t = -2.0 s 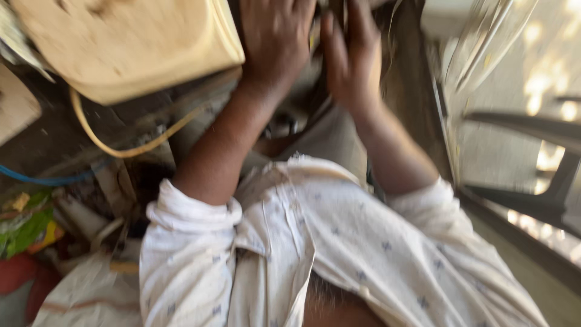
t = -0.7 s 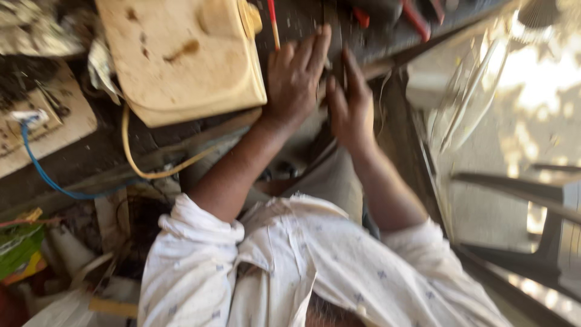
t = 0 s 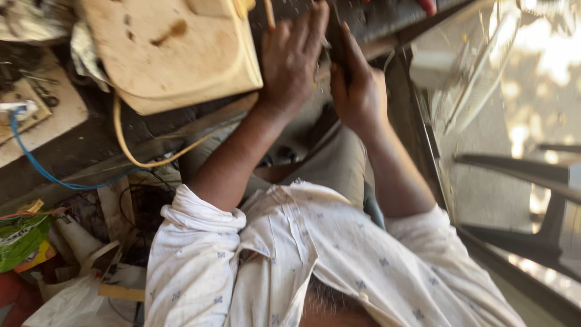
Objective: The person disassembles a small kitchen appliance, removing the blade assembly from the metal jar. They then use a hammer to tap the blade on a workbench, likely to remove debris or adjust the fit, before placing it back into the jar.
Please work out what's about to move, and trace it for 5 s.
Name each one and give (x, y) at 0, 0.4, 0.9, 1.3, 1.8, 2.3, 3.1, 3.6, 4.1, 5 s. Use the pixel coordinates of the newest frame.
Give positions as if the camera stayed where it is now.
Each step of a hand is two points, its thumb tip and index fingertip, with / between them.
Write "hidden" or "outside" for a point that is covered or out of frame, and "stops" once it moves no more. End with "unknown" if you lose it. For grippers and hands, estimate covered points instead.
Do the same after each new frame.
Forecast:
flat metal file: (335, 38) (338, 31) (335, 24) (333, 22) (332, 28) (335, 27) (338, 37) (338, 25) (337, 39) (336, 32)
left hand: (310, 44)/(320, 2) (311, 45)/(322, 5) (313, 39)/outside (312, 40)/outside (313, 32)/outside (313, 39)/outside (310, 38)/outside (315, 37)/outside (317, 39)/outside (307, 35)/outside
right hand: (339, 69)/(350, 28) (342, 59)/(352, 22) (342, 65)/(348, 28) (339, 51)/(346, 16) (338, 59)/(345, 21) (340, 58)/(346, 19) (341, 64)/(349, 24) (342, 52)/(349, 15) (341, 63)/(348, 23) (338, 52)/(344, 14)

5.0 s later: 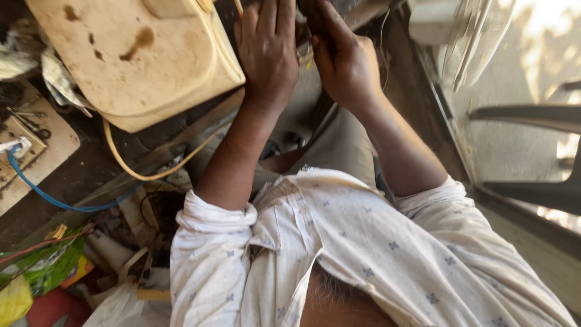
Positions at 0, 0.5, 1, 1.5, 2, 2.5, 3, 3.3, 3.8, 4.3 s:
right hand: (318, 38)/outside (318, 40)/outside (316, 45)/(319, 2) (316, 49)/(320, 1) (318, 53)/(321, 7) (320, 53)/(322, 10) (319, 56)/(323, 12) (312, 40)/outside (318, 45)/outside (316, 39)/outside

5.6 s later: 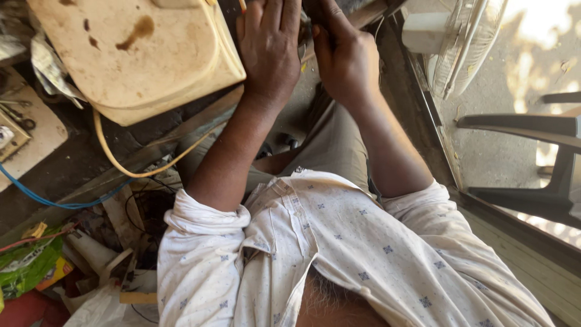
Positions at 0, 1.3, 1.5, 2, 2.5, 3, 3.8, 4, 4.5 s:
flat metal file: (313, 11) (320, 17) (317, 8) (316, 14) (313, 16) (314, 21) (312, 10) (312, 25) (313, 19)
right hand: (319, 30)/outside (325, 34)/outside (320, 31)/outside (322, 36)/outside (318, 28)/outside (323, 44)/(326, 5) (315, 20)/outside (321, 43)/(323, 6) (320, 38)/(321, 1)

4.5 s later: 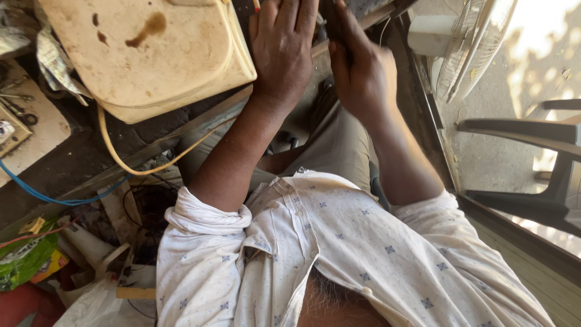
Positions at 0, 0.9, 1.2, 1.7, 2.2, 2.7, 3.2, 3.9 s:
flat metal file: (331, 20) (328, 7) (334, 28) (334, 33) (334, 29) (338, 31) (335, 27) (334, 12)
right hand: (337, 40)/(340, 1) (331, 15)/outside (339, 48)/(344, 12) (339, 53)/(346, 17) (338, 48)/(344, 9) (341, 51)/(350, 12) (341, 47)/(348, 8) (338, 25)/outside

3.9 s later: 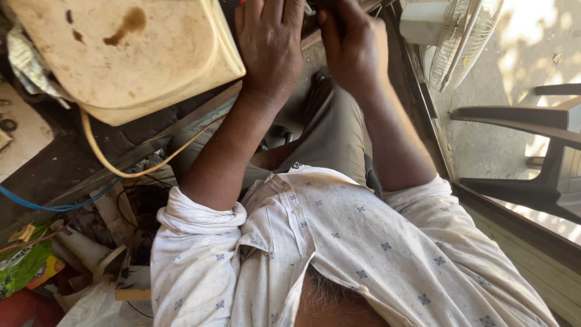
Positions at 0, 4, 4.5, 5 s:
right hand: (326, 18)/outside (333, 14)/(334, 22) (326, 15)/(330, 19) (332, 13)/(330, 2)

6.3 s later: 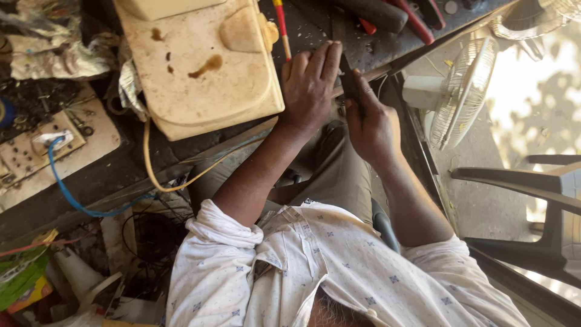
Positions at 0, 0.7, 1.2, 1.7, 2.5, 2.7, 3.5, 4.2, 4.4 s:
flat metal file: (346, 74) (342, 48) (342, 49) (347, 44) (344, 59) (346, 49) (356, 59) (361, 62) (355, 81)
left hand: (331, 71)/(334, 39) (326, 72)/(333, 42) (326, 72)/(333, 43) (328, 70)/(335, 40) (327, 71)/(334, 40) (333, 69)/(338, 39) (347, 72)/(348, 45) (352, 83)/(346, 43) (348, 97)/(343, 50)
right hand: (352, 99)/(358, 68) (347, 84)/(355, 50) (346, 78)/(355, 44) (349, 75)/(358, 41) (351, 97)/(355, 65) (346, 82)/(356, 52) (352, 88)/(365, 56) (355, 90)/(367, 58) (350, 100)/(364, 71)

